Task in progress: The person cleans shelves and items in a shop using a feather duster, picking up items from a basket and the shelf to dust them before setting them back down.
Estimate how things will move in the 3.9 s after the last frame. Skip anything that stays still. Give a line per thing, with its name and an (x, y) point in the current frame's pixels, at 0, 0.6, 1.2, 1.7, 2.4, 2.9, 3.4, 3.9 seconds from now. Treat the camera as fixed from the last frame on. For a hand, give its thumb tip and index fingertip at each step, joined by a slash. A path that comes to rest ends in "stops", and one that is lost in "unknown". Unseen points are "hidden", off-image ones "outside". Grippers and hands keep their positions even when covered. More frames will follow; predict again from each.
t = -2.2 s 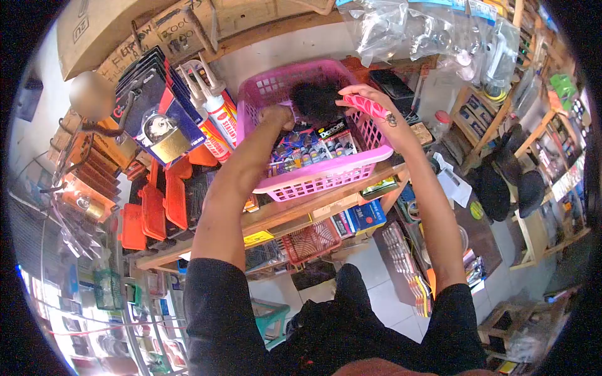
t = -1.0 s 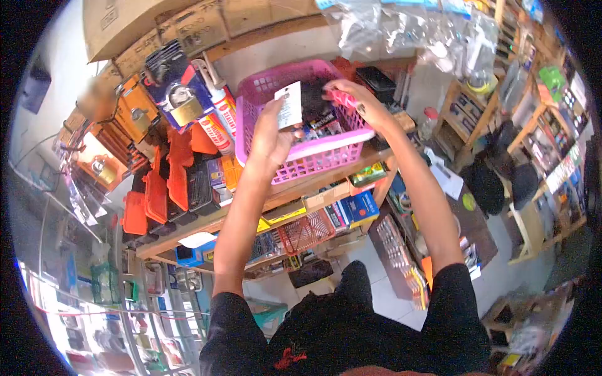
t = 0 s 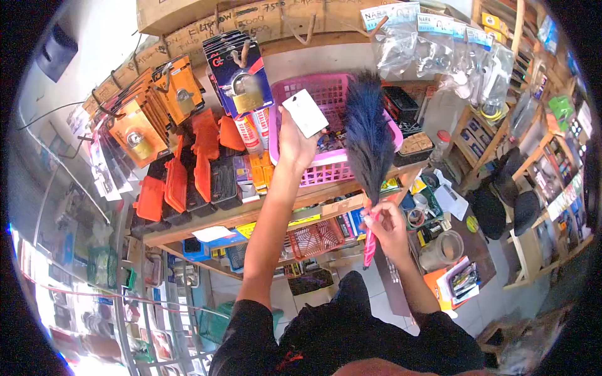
black feather duster with pink handle: (369, 150) (352, 192) (326, 172) (349, 152) (332, 162) (330, 169) (333, 187) (330, 203)
brass padlock on blue card with white back: (305, 113) (312, 112) (310, 116) (309, 120) hidden hidden (318, 111) (321, 120)
left hand: (281, 106)/(303, 98) (296, 104)/(327, 105) (292, 104)/(317, 98) (296, 102)/(322, 98) (292, 104)/(327, 99) (296, 102)/(328, 100) (300, 101)/(335, 107) (304, 100)/(341, 114)
right hand: (368, 219)/(375, 210) (369, 244)/(361, 243) (351, 227)/(347, 219) (369, 213)/(366, 202) (353, 226)/(354, 213) (349, 234)/(346, 225) (341, 250)/(342, 251) (331, 259)/(332, 262)

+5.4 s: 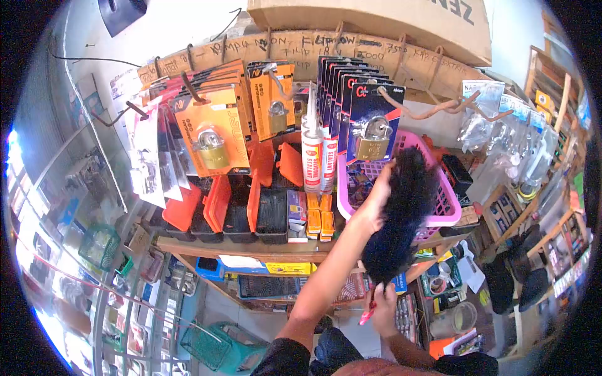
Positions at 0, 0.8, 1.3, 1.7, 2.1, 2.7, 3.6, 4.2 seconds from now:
black feather duster with pink handle: (397, 226) (405, 228) (401, 230) (382, 238) (395, 226) (419, 212) (405, 213) (399, 202)
left hand: (395, 160)/(423, 168) (397, 158)/(421, 170) (397, 158)/(420, 168) (394, 160)/(424, 174) (384, 159)/(414, 167) (380, 159)/(399, 164) (379, 156)/(409, 163) (388, 157)/(416, 174)
right hand: (380, 285)/(376, 292) (385, 288)/(381, 296) (388, 290)/(387, 297) (377, 295)/(378, 301) (388, 289)/(387, 298) (412, 270)/(408, 282) (401, 264)/(399, 274) (383, 260)/(377, 269)

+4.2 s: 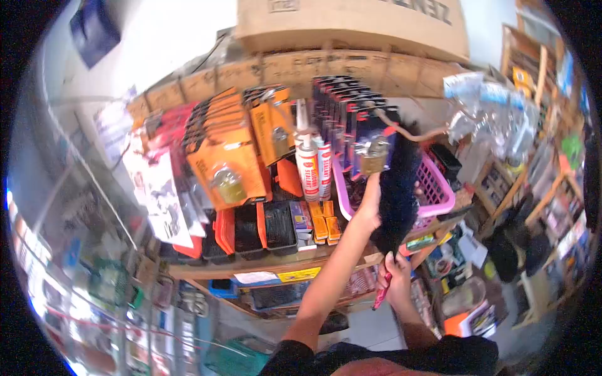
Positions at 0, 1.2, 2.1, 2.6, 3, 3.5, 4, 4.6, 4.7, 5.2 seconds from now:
black feather duster with pink handle: (397, 199) (419, 183) (399, 214) (419, 178) (394, 191) (402, 186) (391, 202) (388, 189) (388, 198) (387, 191)
brass padlock on blue card with white back: hidden (394, 181) hidden hidden hidden (387, 184) (399, 178) (403, 177) (403, 177) (407, 175)
left hand: (381, 159)/(409, 172) (386, 156)/(414, 165) (394, 157)/(410, 164) (391, 155)/(418, 157) (382, 158)/(404, 156) (380, 157)/(399, 157) (378, 166)/(399, 170) (378, 162)/(406, 162) stops
right hand: (390, 253)/(386, 263) (427, 257)/(410, 270) (403, 282)/(392, 298) (431, 250)/(415, 251) (407, 263)/(391, 271) (404, 256)/(412, 267) (423, 266)/(407, 274) (404, 259)/(388, 269) (403, 272)/(386, 284) (415, 259)/(404, 277)

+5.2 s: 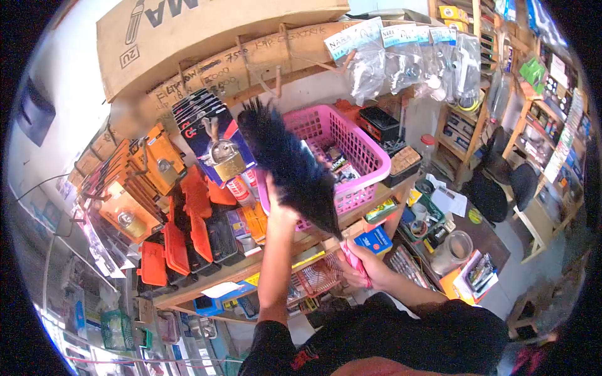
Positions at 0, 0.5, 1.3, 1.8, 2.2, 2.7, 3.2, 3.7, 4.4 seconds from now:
black feather duster with pink handle: (299, 179) (304, 157) (307, 173) (316, 183) (328, 215) (323, 198) (309, 202) (342, 187) (325, 200)
left hand: (270, 158)/(303, 147) (278, 153)/(312, 139) (271, 151)/(305, 139) (284, 147)/(310, 139) (275, 145)/(304, 140) (276, 152)/(304, 141) (280, 155)/(317, 148) (286, 153)/(301, 144) (279, 155)/(297, 142)
right hand: (352, 241)/(344, 262) (353, 215)/(356, 240) (355, 236)/(345, 259) (358, 249)/(349, 272) (367, 280)/(354, 298) (374, 270)/(362, 278) (355, 273)/(350, 275) (390, 264)/(384, 263) (382, 268)/(379, 265)

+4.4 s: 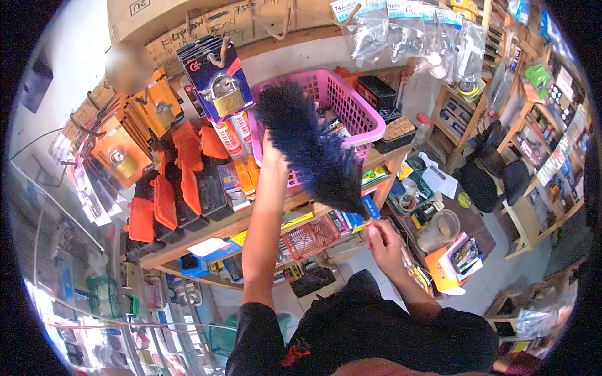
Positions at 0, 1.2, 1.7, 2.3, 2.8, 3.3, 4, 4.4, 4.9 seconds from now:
black feather duster with pink handle: (318, 158) (345, 118) (327, 118) (327, 118) (327, 118) (327, 118) (325, 115) (321, 95) (339, 89)
brass padlock on blue card with white back: hidden (284, 118) (265, 185) (238, 92) (239, 88) (229, 87) (225, 94) stops
left hand: (275, 107)/(295, 95) (255, 109)/(278, 98) (261, 176)/(263, 172) (232, 96)/(209, 90) (233, 97)/(202, 85) (224, 102)/(180, 85) (302, 138)/(277, 111) (331, 150)/(319, 131) (301, 124)/(289, 126)
right hand: (371, 228)/(368, 226) (391, 169)/(386, 156) (346, 132)/(348, 101) (268, 108)/(257, 105) (267, 108)/(263, 103) (248, 87)/(256, 64) (336, 130)/(333, 130) (359, 86)/(351, 94) (372, 83)/(358, 85)

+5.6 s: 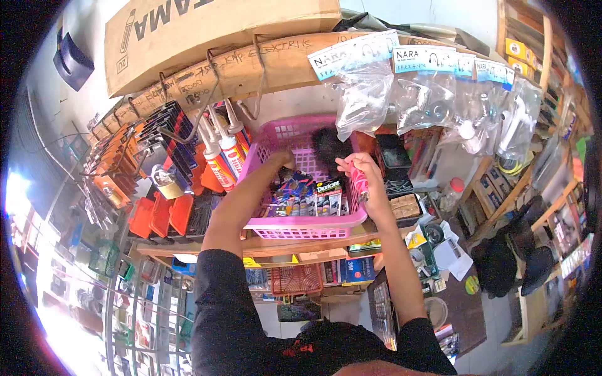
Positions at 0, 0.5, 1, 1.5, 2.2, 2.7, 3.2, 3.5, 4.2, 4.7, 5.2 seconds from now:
black feather duster with pink handle: (335, 154) (332, 155) (324, 160) (321, 162) (309, 156) (302, 205) (280, 249) (243, 289) (202, 359) (207, 348) (228, 331)
small padlock pack with white card back: hidden hidden (299, 167) (302, 153) (296, 202) (252, 334) (208, 320) (190, 321) (154, 344) (163, 325) hidden
left hand: (288, 167)/(287, 160) (293, 170)/(295, 167) (297, 175)/(303, 169) (315, 144)/(307, 159) (273, 184)/(320, 175) (239, 331)/(258, 317) (196, 320)/(213, 310) (181, 325)/(192, 312) (155, 355)/(154, 335) (159, 335)/(168, 317) (172, 318)/(179, 300)
right hand: (358, 161)/(348, 162) (356, 166)/(345, 165) (349, 168)/(340, 167) (343, 170)/(335, 172) (326, 189)/(329, 188) (325, 263)/(326, 251) (292, 325)/(289, 315) (288, 350)/(285, 339) (245, 368)/(237, 359) (247, 365)/(244, 355) (261, 360)/(264, 350)

